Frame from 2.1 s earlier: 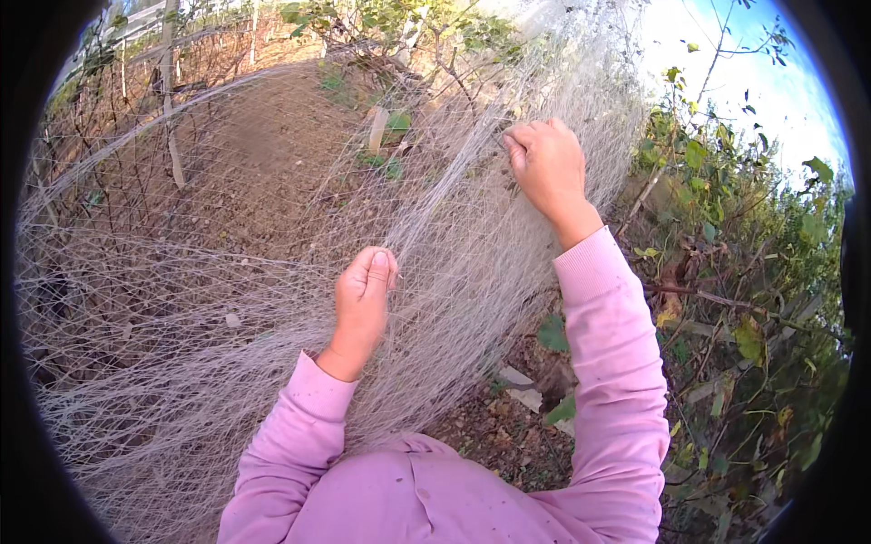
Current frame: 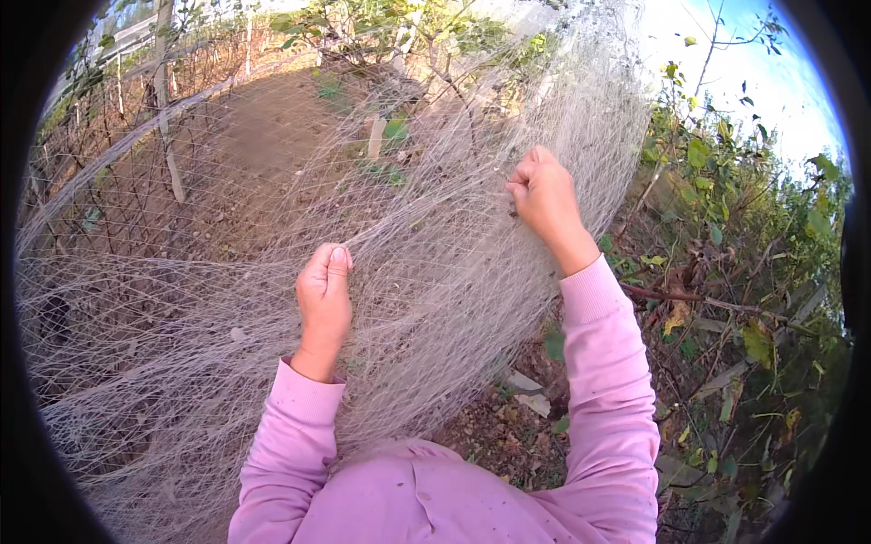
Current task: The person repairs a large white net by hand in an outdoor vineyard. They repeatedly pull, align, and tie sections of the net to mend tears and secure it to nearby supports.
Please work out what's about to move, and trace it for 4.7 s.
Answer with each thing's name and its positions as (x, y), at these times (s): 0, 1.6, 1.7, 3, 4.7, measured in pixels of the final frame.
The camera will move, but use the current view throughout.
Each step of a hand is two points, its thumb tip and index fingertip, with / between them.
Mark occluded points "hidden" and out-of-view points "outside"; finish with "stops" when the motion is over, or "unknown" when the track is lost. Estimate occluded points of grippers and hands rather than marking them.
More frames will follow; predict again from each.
large white net: (408, 272) (413, 274) (418, 278) (359, 298) (395, 295)
left hand: (336, 247)/(347, 265) (383, 308)/(404, 263) (424, 324)/(439, 277) (412, 298)/(421, 290) (441, 319)/(444, 309)
right hand: (514, 184)/(521, 185) (511, 309)/(511, 315) (505, 312)/(504, 317) (508, 365)/(517, 345) (502, 296)/(506, 277)

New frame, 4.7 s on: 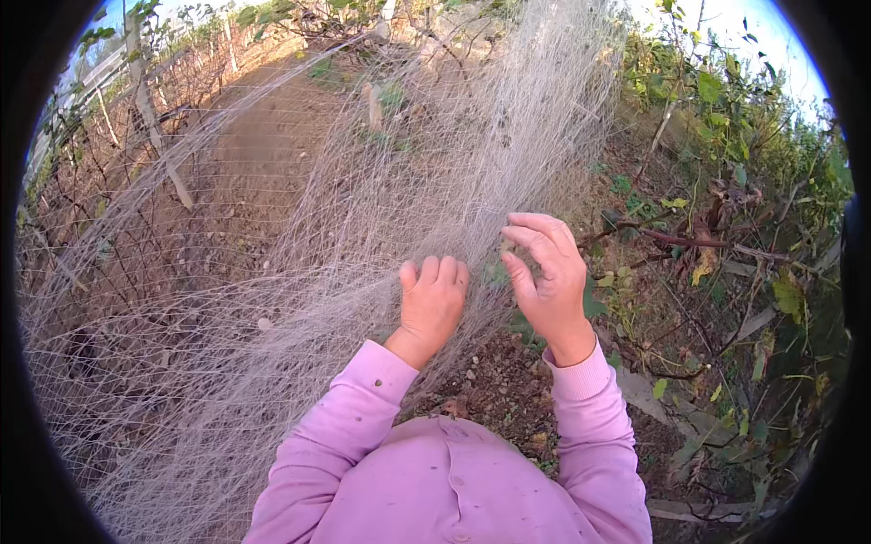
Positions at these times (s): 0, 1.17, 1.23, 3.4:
large white net: (401, 265) (447, 268) (445, 268) (428, 257)
left hand: (453, 284)/(456, 273) (480, 223)/(497, 204) (493, 207)/(506, 193) (461, 155)/(457, 167)
right hand: (510, 255)/(512, 234) (509, 206)/(520, 204) (509, 206)/(519, 204) (502, 213)/(510, 215)

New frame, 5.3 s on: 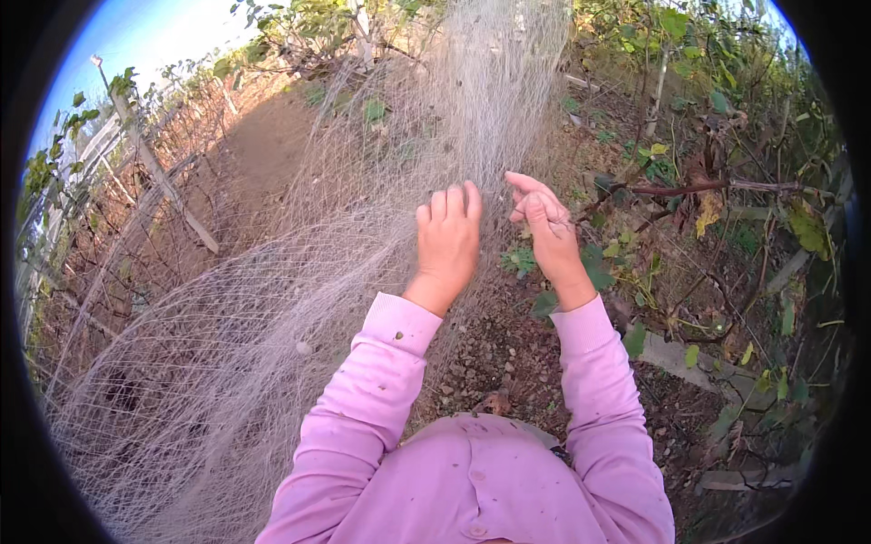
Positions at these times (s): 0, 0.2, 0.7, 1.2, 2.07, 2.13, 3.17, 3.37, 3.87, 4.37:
large white net: (408, 238) (400, 237) (411, 249) (408, 249) (398, 242) (399, 246) (396, 238) (404, 237) (370, 265) (378, 259)
left hand: (469, 222)/(469, 186) (459, 214)/(458, 183) (468, 227)/(469, 192) (475, 239)/(467, 204) (443, 226)/(438, 191) (451, 228)/(447, 192) (455, 234)/(450, 197) (462, 233)/(456, 196) (467, 253)/(463, 225) (406, 188)/(390, 162)
right hand: (519, 194)/(502, 202) (585, 243)/(572, 249) (502, 196)/(495, 177) (468, 150)/(471, 150) (542, 308)/(550, 307) (540, 304)/(544, 300) (532, 214)/(541, 192) (515, 158)/(523, 126) (428, 196)/(416, 182) (459, 200)/(447, 186)

